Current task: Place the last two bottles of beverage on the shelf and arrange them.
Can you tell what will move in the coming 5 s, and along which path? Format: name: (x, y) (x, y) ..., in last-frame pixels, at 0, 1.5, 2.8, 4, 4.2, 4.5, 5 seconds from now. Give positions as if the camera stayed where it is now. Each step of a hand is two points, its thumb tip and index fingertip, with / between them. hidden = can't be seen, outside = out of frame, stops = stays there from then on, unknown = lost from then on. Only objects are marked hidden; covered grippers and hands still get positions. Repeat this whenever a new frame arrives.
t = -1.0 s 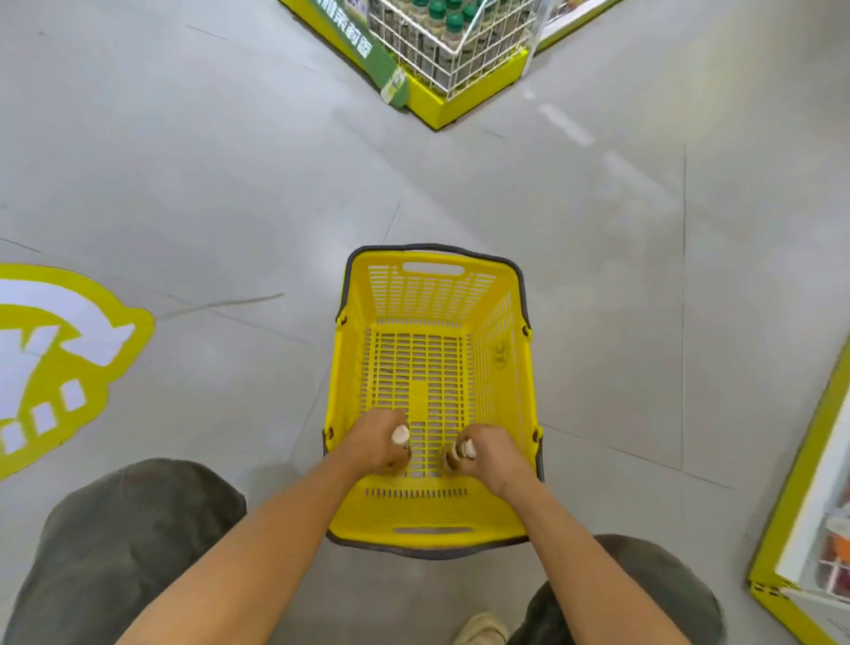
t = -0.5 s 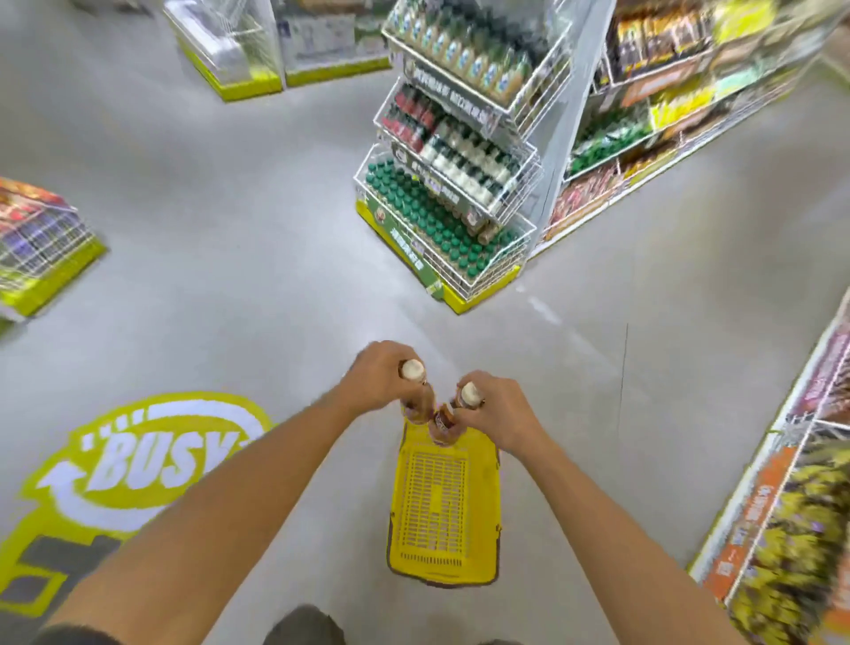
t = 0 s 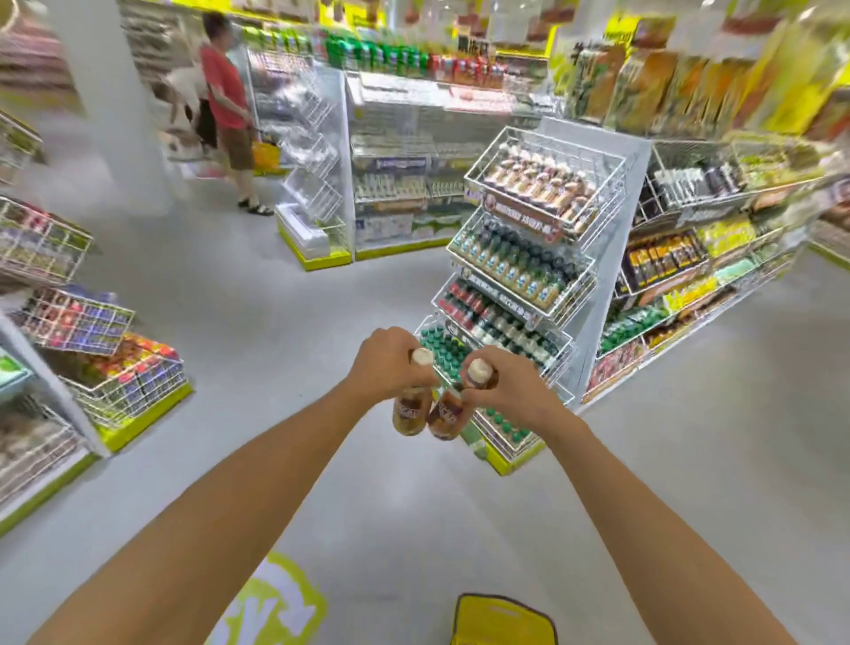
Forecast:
brown Nescafe coffee bottle: (413, 399) (449, 153) (482, 167) (471, 148) stops
brown Nescafe coffee bottle: (453, 406) (459, 167) (480, 152) (484, 160) (481, 157) stops
left hand: (439, 376)/(411, 371) (471, 150)/(452, 144) (506, 157)/(505, 154) (458, 159)/(452, 161) (463, 158)/(455, 158) (467, 160)/(460, 159) (493, 148)/(484, 151)
right hand: (464, 396)/(468, 374) (466, 164)/(469, 157) (491, 147)/(496, 141) (499, 147)/(504, 140) (495, 145)/(502, 142) (494, 145)/(507, 140) (531, 160)/(548, 161)

